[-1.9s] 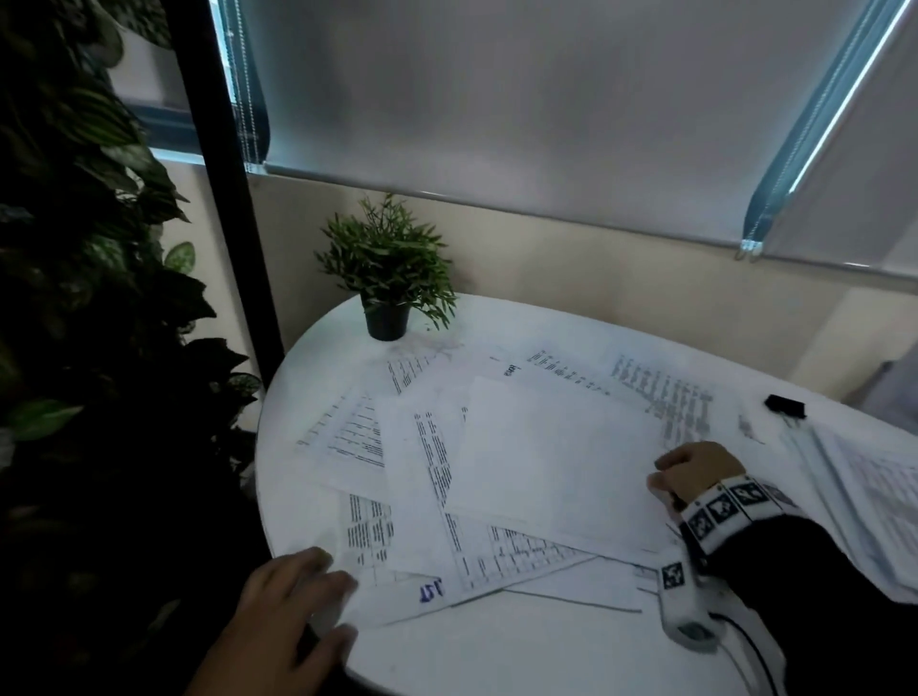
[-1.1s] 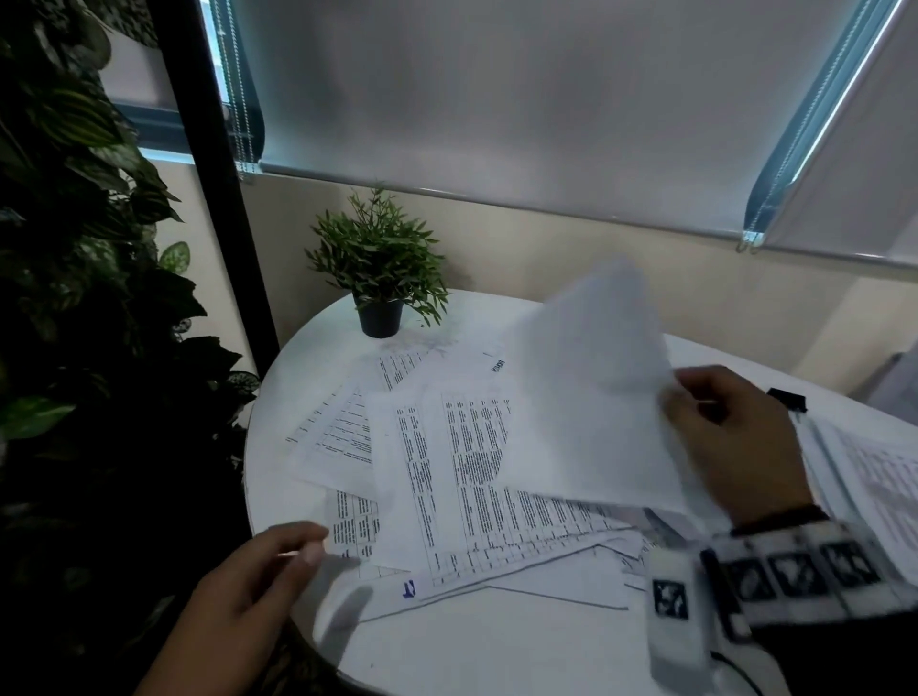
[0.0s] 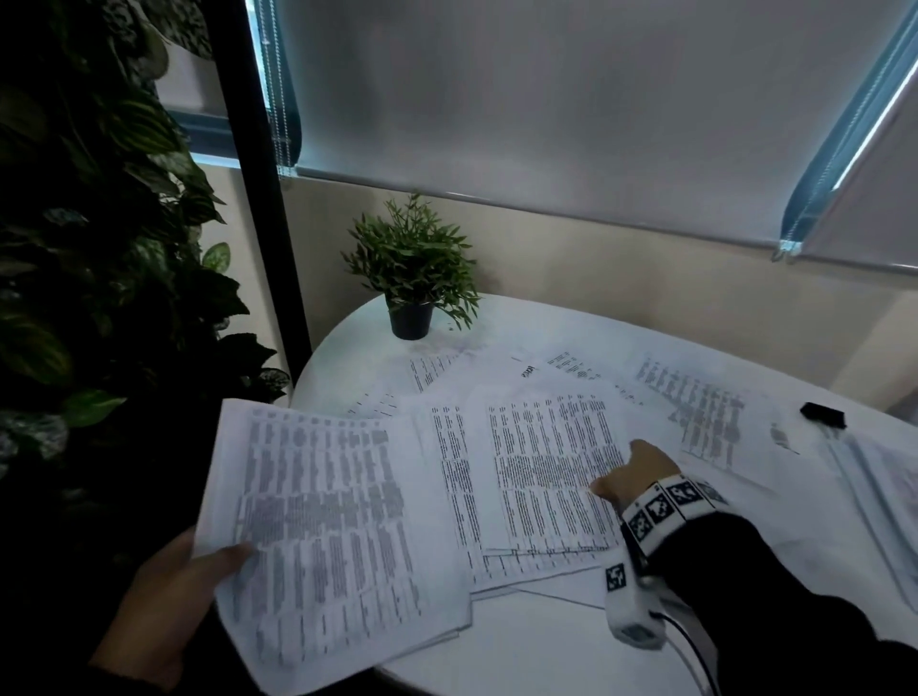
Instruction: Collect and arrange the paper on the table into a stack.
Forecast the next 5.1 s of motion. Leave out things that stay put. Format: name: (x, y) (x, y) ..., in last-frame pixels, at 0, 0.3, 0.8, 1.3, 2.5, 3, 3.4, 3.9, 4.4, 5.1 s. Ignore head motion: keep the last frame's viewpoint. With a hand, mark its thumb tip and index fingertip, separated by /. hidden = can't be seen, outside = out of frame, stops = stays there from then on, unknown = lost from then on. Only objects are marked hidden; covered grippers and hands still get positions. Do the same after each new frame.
printed table sheet with blank back: (330, 531) (327, 543) (362, 547) hidden hidden hidden hidden hidden hidden hidden
printed table sheet: (552, 474) (502, 485) (587, 332) (360, 490) hidden outside outside hidden hidden hidden
printed table sheet with blank back: hidden hidden hidden (588, 448) (588, 448) (588, 448) (588, 448) (582, 440) (419, 450) (357, 538)
printed table sheet: hidden hidden hidden hidden hidden hidden hidden hidden (554, 421) (536, 446)
left hand: (257, 540)/(257, 520) (250, 547)/(250, 529) (283, 557)/(283, 523) (302, 520)/(298, 477) unknown
right hand: (592, 481)/(634, 453) (544, 490)/(589, 448) (628, 362)/(641, 343) (435, 491)/(485, 431) unknown

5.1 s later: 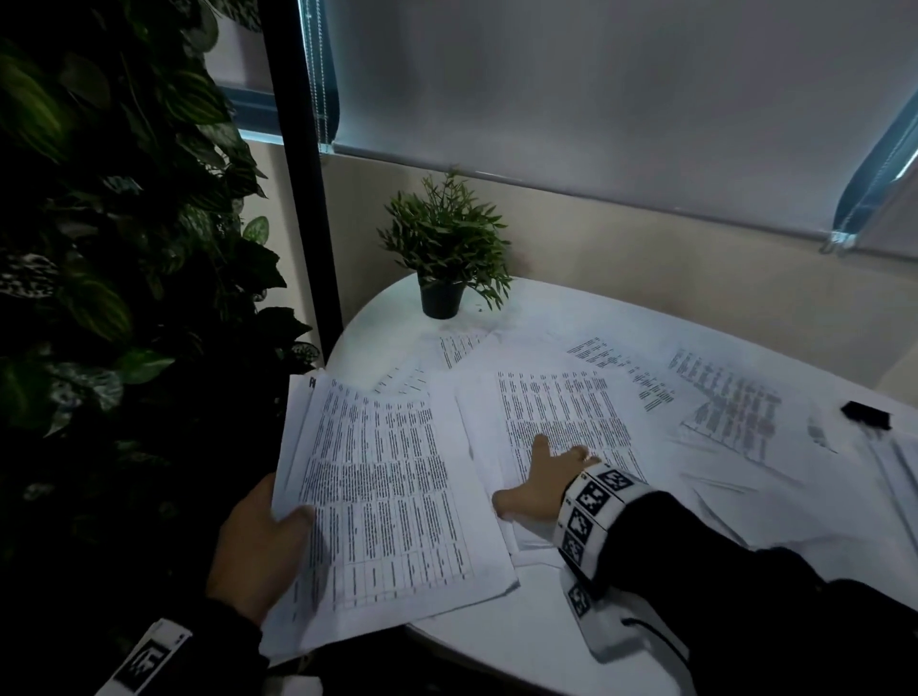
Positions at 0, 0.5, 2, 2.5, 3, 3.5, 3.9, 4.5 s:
printed table sheet: (564, 428) (500, 392) (417, 509) (411, 512) (419, 590) hidden hidden hidden
sheet with blue-striped screenshot: hidden hidden (549, 406) (533, 415) (411, 472) (422, 523) (415, 518) hidden
sheet with form grid: hidden hidden hidden hidden (552, 399) (546, 408) (590, 378) (408, 500)
left hand: (307, 507)/(311, 472) (339, 502)/(334, 430) (354, 519)/(362, 495) (357, 517)/(363, 495) (313, 449)/(356, 456) (345, 508)/(329, 443) (330, 516)/(363, 491) (371, 487)/(367, 480)
right hand: (504, 510)/(541, 437) (493, 453)/(472, 411) (576, 468)/(576, 447) (540, 479)/(570, 467) (475, 510)/(435, 495) (550, 453)/(612, 421) (661, 340)/(653, 350) (476, 522)/(478, 471)

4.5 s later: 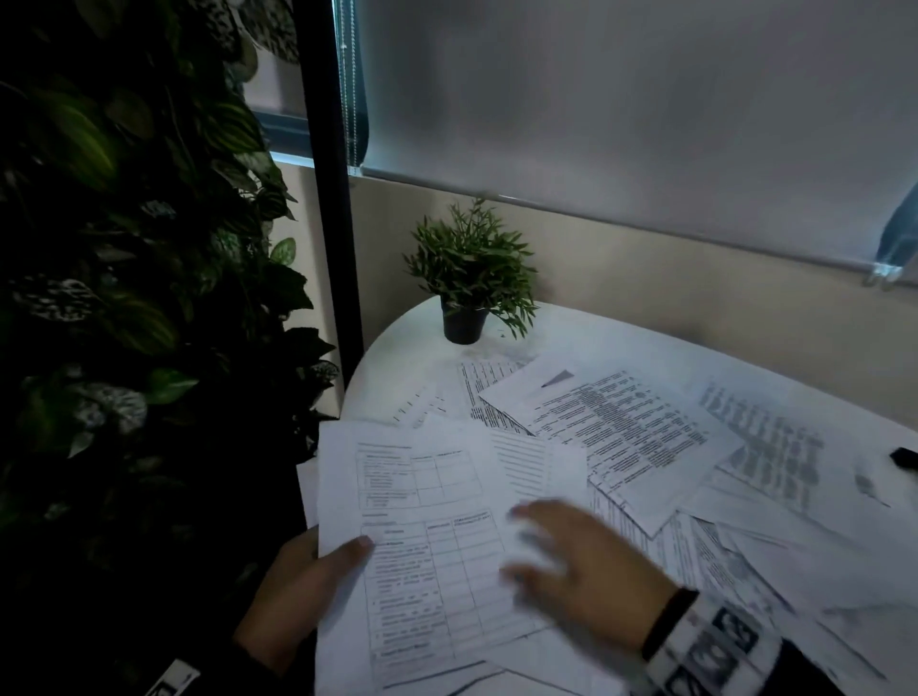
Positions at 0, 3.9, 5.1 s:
printed table sheet: (624, 438) (639, 383) hidden
left hand: (389, 527)/(385, 517) (415, 617)/(407, 571) unknown
right hand: (499, 574)/(500, 514) (669, 399)/(676, 396) (605, 481)/(614, 426)

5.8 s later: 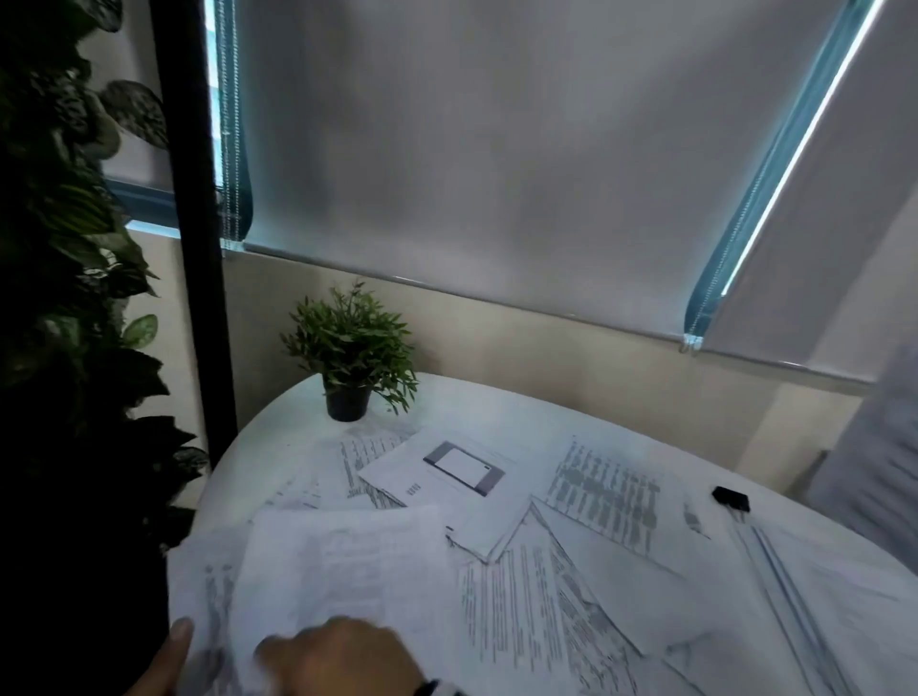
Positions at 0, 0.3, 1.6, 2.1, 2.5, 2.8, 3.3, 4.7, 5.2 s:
sheet with faint form grid: (404, 560) (337, 616) hidden hidden hidden hidden hidden hidden hidden
printed table sheet: (610, 498) (610, 498) (300, 663) (279, 695) outside outside hidden hidden hidden
sheet with gray-framed screenshot: (456, 481) (456, 481) (456, 481) (494, 434) (521, 401) (356, 594) (338, 525) hidden (879, 595)
left hand: outside/(283, 649) (269, 676)/(236, 631) (249, 677)/(231, 628) unknown

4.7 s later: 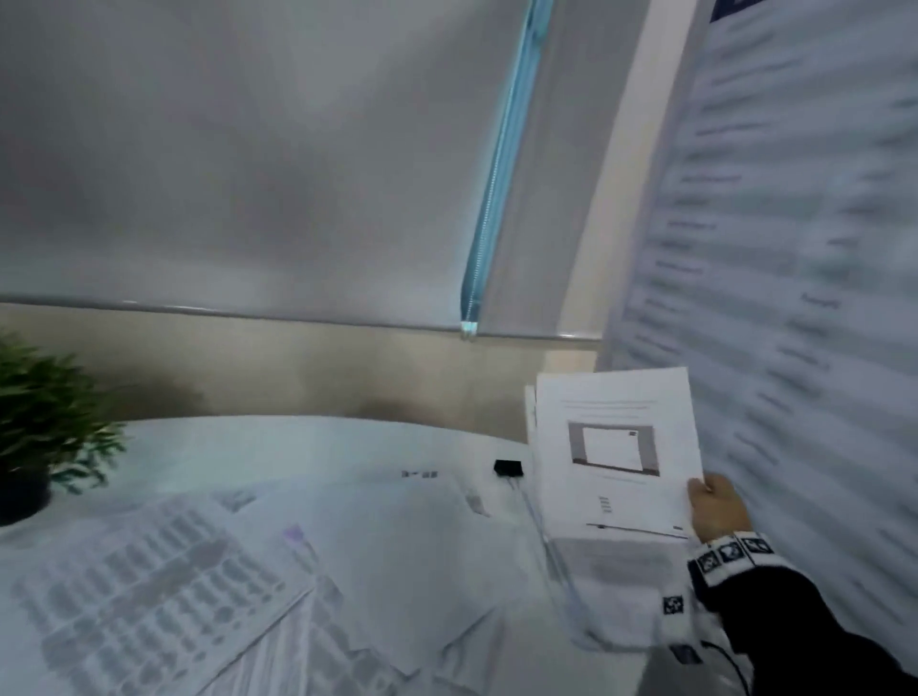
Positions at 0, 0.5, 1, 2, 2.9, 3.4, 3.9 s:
printed table sheet: (151, 588) (151, 588) (151, 588) (104, 521) outside outside outside
sheet with text paragraphs: outside outside outside outside (201, 471) outside outside
printed table sheet: hidden hidden outside outside outside outside (93, 615)

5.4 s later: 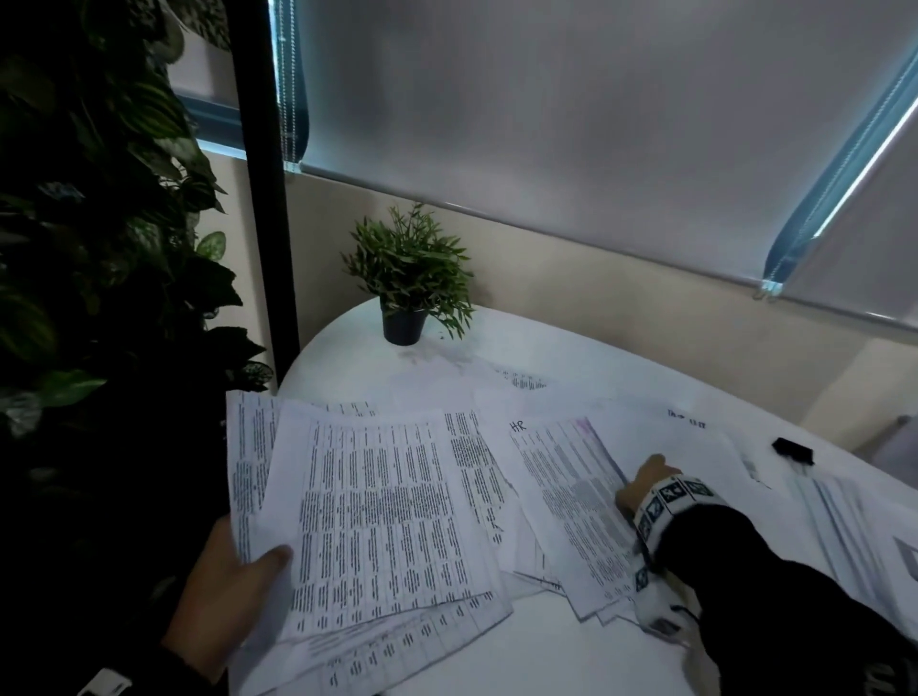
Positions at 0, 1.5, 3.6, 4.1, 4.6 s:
printed table sheet with blank back: (674, 452) (333, 393) hidden outside hidden
left hand: (291, 549)/(290, 500) (270, 453)/(258, 389) unknown
right hand: (622, 493)/(652, 475) (469, 412)/(514, 348) unknown

